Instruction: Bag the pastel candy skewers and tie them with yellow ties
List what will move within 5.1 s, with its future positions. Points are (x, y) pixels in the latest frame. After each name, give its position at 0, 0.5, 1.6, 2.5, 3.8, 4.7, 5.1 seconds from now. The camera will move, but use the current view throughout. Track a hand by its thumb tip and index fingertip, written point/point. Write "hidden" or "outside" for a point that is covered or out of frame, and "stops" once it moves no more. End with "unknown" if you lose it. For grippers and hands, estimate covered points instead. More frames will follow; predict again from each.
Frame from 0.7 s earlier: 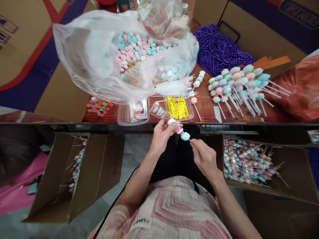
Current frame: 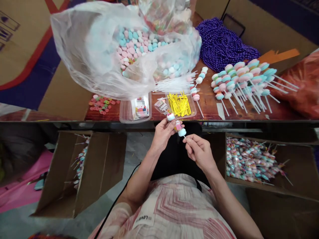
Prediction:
pastel candy skewer: (176, 124) (172, 123) (166, 120) (160, 116) (176, 111) (184, 120) (190, 125)
clear printed candy wrapper: (168, 114) (167, 114) (162, 115) (160, 117) (176, 110) (185, 119) (191, 123)
yellow twist tie: hidden hidden hidden hidden (167, 125) (180, 134) (182, 135)
left hand: (176, 121)/(176, 120) (177, 123)/(177, 123) (171, 121)/(173, 122) (167, 126)/(172, 121) (170, 125)/(167, 127) (182, 130)/(178, 133) (183, 134)/(182, 133)
right hand: (186, 138)/(184, 142) (180, 138)/(177, 141) (177, 141)/(175, 146) (172, 130)/(170, 140) (171, 128)/(172, 132) (179, 132)/(178, 132) (183, 135)/(182, 135)

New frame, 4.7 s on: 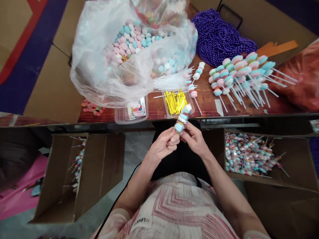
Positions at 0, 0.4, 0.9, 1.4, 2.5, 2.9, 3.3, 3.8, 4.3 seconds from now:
pastel candy skewer: (183, 119) (189, 123) (184, 119) (204, 142) hidden hidden hidden hidden hidden
clear printed candy wrapper: (183, 118) (190, 122) (184, 117) (204, 141) hidden hidden hidden hidden hidden
clear printed candy wrapper: hidden hidden hidden hidden (138, 107) (152, 115) (173, 126) (179, 132) (172, 130)
left hand: (180, 129)/(177, 132) (181, 133)/(180, 132) (185, 132)/(180, 133) (199, 137)/(201, 151) (137, 105)/(135, 103) unknown
right hand: (178, 131)/(177, 131) (182, 133)/(181, 133) (183, 135)/(178, 135) (208, 144)/(206, 149) (209, 141)/(208, 141) (185, 141)/(183, 140) (176, 127)/(175, 128) (186, 129)/(185, 134) (186, 130)/(187, 139)

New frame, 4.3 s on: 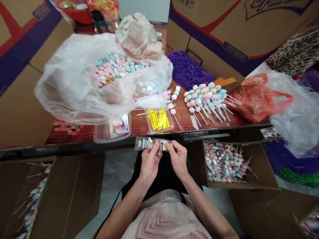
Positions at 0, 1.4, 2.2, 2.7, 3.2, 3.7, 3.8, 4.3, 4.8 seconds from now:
clear printed candy wrapper: (154, 144) (148, 133) (149, 132) (148, 132) (145, 133) (141, 138) (139, 138) (142, 138) (144, 136)
pastel candy skewer: hidden hidden hidden (192, 102) (173, 133) (167, 143) (166, 143) (161, 144) (158, 145)
pastel candy skewer: hidden (188, 103) (177, 110) stops
left hand: (161, 142)/(158, 146) (143, 129)/(142, 132) (142, 128)/(142, 132) (142, 127)/(142, 130) (140, 127)/(141, 132) (139, 131)/(142, 136) (138, 132)/(142, 136) (143, 136)/(146, 137) (152, 139)/(150, 137)
right hand: (166, 143)/(167, 152) (198, 110)/(195, 112) (193, 116)/(193, 116) (193, 117)/(191, 118) (187, 142)/(184, 144) (184, 150)/(181, 151) (183, 151)/(180, 152) (175, 154)/(172, 156) (169, 157)/(168, 161)

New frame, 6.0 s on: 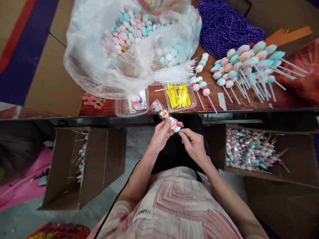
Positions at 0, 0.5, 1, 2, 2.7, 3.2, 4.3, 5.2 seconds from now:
clear printed candy wrapper: (164, 115) (163, 116) (161, 116) (160, 116) (160, 118) (160, 118) (157, 110) (157, 109)
pastel candy skewer: (170, 121) (170, 123) (167, 122) (163, 118) (159, 116) (159, 117) (157, 111) (157, 109)
left hand: (171, 119)/(176, 121) (170, 118)/(175, 122) (165, 116)/(170, 119) (170, 123)/(172, 122) (165, 123)/(169, 122) (168, 125)/(172, 124) (158, 121)/(160, 126) (159, 120)/(160, 124)
right hand: (181, 132)/(178, 136) (182, 133)/(178, 135) (177, 132)/(175, 136) (177, 138)/(175, 144) (170, 135)/(172, 142) (169, 132)/(170, 137) (184, 93)/(181, 94) (179, 94)/(178, 95)

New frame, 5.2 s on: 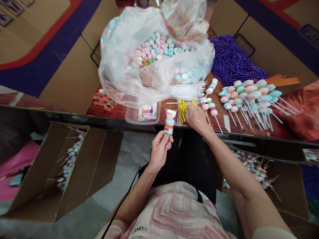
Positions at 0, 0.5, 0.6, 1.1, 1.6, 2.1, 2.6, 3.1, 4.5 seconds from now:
clear printed candy wrapper: (169, 122) (169, 120) (169, 120) (169, 118) (171, 117) (171, 116) (182, 120) (187, 123) (197, 133)
pastel candy skewer: (169, 123) (169, 121) (169, 121) (169, 119) (171, 118) (171, 117) (181, 121) (186, 124) (196, 134)
yellow twist tie: hidden hidden hidden (190, 103) (191, 104) (194, 103) (174, 131) (180, 135) (191, 144)
left hand: (170, 133)/(169, 138) (168, 132)/(164, 132) (168, 132)/(164, 133) (169, 130)/(165, 132) (171, 129)/(166, 130) (172, 129)/(166, 129) (179, 134)/(174, 134) (185, 136)/(179, 138) (194, 144)/(189, 144)
right hand: (188, 111)/(187, 111) (192, 108)/(188, 108) (193, 108)/(188, 109) (194, 107)/(189, 106) (197, 106)/(190, 105) (198, 105)/(193, 106) (178, 133)/(182, 134) (187, 139)/(187, 142) (193, 147)/(188, 145)

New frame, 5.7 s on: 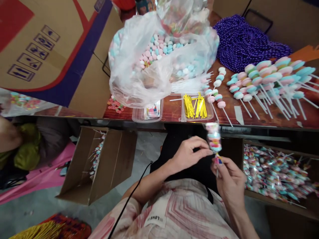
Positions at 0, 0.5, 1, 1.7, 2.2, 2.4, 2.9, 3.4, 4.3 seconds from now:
pastel candy skewer: (218, 98) (218, 98) (218, 98) (218, 98) (218, 98) (218, 98) (218, 98) (219, 99) (228, 101)
clear printed candy wrapper: hidden hidden hidden (191, 134) (188, 132) (190, 136) (187, 132) (184, 123) (183, 122)
left hand: (208, 148)/(206, 152) (147, 103)/(146, 102) unknown
right hand: (217, 161)/(216, 160) (235, 150)/(235, 149) (205, 148)/(204, 147) (195, 137)/(193, 142) (197, 138)/(197, 140) (201, 135)/(200, 145) (204, 130)/(206, 142) (222, 111)/(224, 120) (239, 111)/(237, 114)

